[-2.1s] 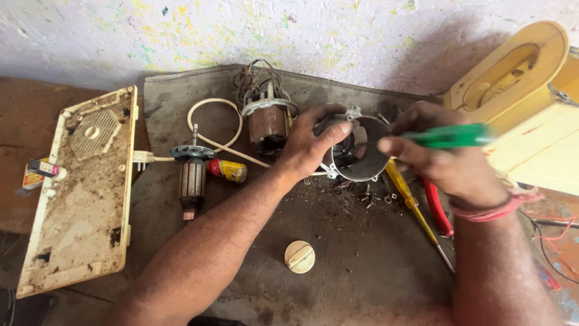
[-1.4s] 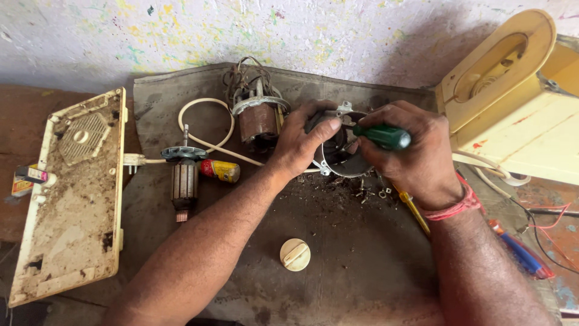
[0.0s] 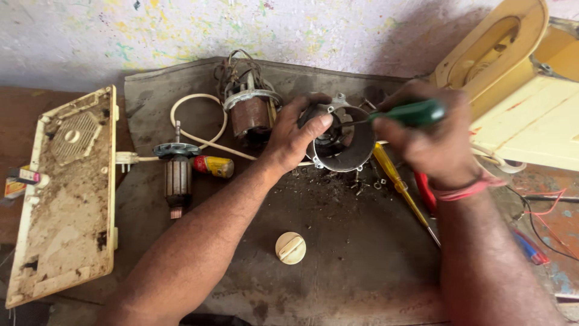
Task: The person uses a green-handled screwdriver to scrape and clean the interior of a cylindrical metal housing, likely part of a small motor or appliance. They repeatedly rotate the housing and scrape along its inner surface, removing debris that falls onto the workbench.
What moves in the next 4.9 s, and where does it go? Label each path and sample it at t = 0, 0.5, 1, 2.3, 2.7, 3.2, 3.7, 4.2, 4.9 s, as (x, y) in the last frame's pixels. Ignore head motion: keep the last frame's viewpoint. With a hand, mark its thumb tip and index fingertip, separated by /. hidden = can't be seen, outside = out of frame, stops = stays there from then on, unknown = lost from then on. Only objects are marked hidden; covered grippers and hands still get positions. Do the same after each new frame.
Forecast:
green-handled screwdriver: (394, 116) (367, 137) (363, 147) (359, 131) (380, 127) (354, 146) (368, 136) (367, 142) (378, 136)
right hand: (386, 126)/(383, 118) (355, 147)/(352, 128) (354, 159)/(345, 140) (334, 138)/(340, 130) (362, 127)/(367, 122) (343, 158)/(339, 143) (354, 142)/(348, 128) (352, 155)/(347, 146) (365, 143)/(355, 137)

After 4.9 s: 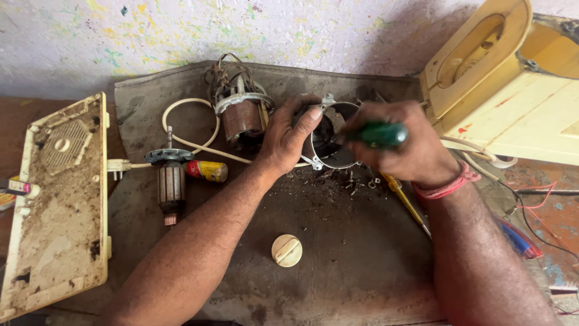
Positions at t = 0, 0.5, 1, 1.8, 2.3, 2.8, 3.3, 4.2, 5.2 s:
cylindrical metal motor housing: (330, 132) (332, 133) (332, 133) (330, 132) (330, 133) (328, 133) (340, 134) (329, 140) (303, 96)
green-handled screwdriver: (371, 135) (363, 138) (359, 147) (361, 140) (352, 146) (348, 139) (466, 79) (420, 86) (367, 115)
small piece of brown sandpaper: (337, 120) (337, 120) (337, 121) (333, 117) (332, 119) (331, 120) hidden hidden (341, 142)
left hand: (315, 113)/(321, 103) (317, 114)/(322, 104) (317, 116)/(323, 102) (315, 113)/(321, 104) (316, 114)/(321, 103) (316, 116)/(323, 103) (332, 152)/(325, 94) (357, 100)/(322, 77) (270, 79)/(268, 61)
right hand: (359, 143)/(349, 137) (348, 141)/(340, 134) (349, 165)/(342, 150) (346, 139)/(342, 138) (347, 152)/(343, 138) (340, 147)/(340, 139) (487, 59)/(468, 70) (423, 83)/(431, 39) (366, 129)/(368, 110)

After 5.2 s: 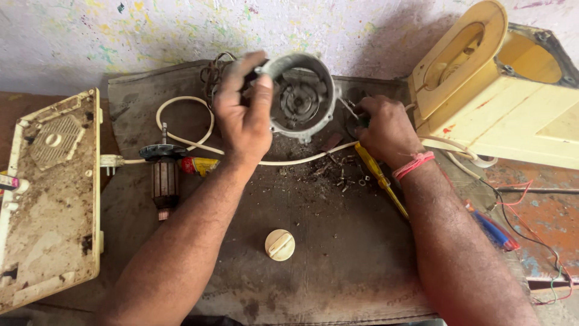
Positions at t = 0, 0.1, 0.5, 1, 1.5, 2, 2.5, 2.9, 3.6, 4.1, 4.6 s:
cylindrical metal motor housing: (298, 96) (288, 87) (304, 117) (307, 127) (317, 137) (320, 142) (328, 137) (326, 138) (321, 139) stops
green-handled screwdriver: (358, 116) (355, 118) (352, 127) (349, 139) (345, 152) stops
left hand: (267, 78)/(265, 61) (252, 78)/(248, 56) (296, 99)/(289, 74) (302, 112)/(297, 82) (323, 129)/(316, 114) (335, 137)/(335, 116) (348, 143)/(341, 116) (341, 137)/(342, 107) (335, 138)/(334, 113) (334, 136)/(334, 112) (329, 126)/(326, 104)
right hand: (356, 129)/(358, 111) (356, 124)/(358, 104) (342, 146)/(329, 131) (342, 145)/(331, 134) (380, 95)/(382, 85) (344, 160)/(337, 150) (348, 190)/(333, 165) (340, 184)/(326, 154) (331, 184)/(326, 160) (330, 175)/(335, 167) (328, 175)/(328, 158)

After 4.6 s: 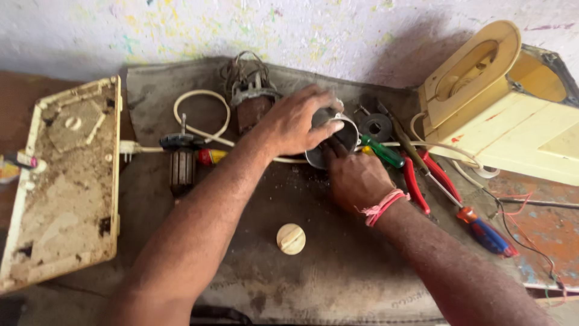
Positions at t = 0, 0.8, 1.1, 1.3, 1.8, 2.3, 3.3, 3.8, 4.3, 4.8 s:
small piece of brown sandpaper: (337, 145) hidden hidden hidden hidden (405, 145) hidden hidden hidden hidden
right hand: (337, 175)/(336, 159) (336, 173)/(333, 148) (348, 193)/(340, 158) (334, 170)/(334, 154) (333, 178)/(331, 152) (422, 141)/(418, 132) (345, 170)/(340, 158) (350, 169)/(342, 151) stops

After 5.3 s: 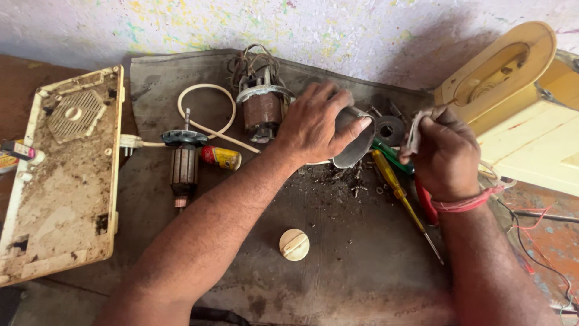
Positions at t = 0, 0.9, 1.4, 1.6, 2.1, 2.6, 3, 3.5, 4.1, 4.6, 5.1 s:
small piece of brown sandpaper: (415, 133) (375, 138) (382, 136) (379, 137) (375, 136) (374, 138) (378, 138) (380, 141) (375, 136) hidden hidden
left hand: (364, 126)/(346, 101) (363, 146)/(374, 122) (367, 153)/(365, 134) (365, 144)/(364, 130) (367, 141)/(363, 130) (371, 141)/(361, 133) (376, 146)/(362, 139) (374, 149)/(364, 141) (361, 135)/(350, 136) (357, 111)/(354, 101) (358, 118)/(357, 109)
right hand: (428, 119)/(422, 116) (383, 139)/(388, 116) (390, 131)/(399, 126) (387, 137)/(393, 126) (369, 151)/(371, 135) (369, 156)/(372, 136) (369, 159)/(379, 142) (369, 163)/(384, 141) (378, 142)/(378, 131) (370, 152)/(362, 139) (376, 175)/(356, 144)

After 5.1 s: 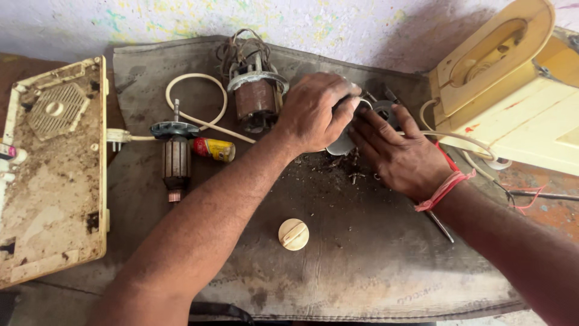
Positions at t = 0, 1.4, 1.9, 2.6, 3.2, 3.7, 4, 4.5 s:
left hand: (355, 101)/(353, 92) (357, 104)/(355, 94) (357, 105)/(357, 97) (354, 103)/(355, 96) (360, 114)/(360, 102) (361, 117)/(359, 108) (355, 116)/(357, 107) (360, 114)/(359, 106)
right hand: (374, 159)/(353, 128) (347, 165)/(342, 134) (352, 175)/(342, 153) (351, 179)/(338, 154) (348, 197)/(333, 155) (351, 191)/(337, 165) (337, 179)/(331, 153) (339, 183)/(329, 144)

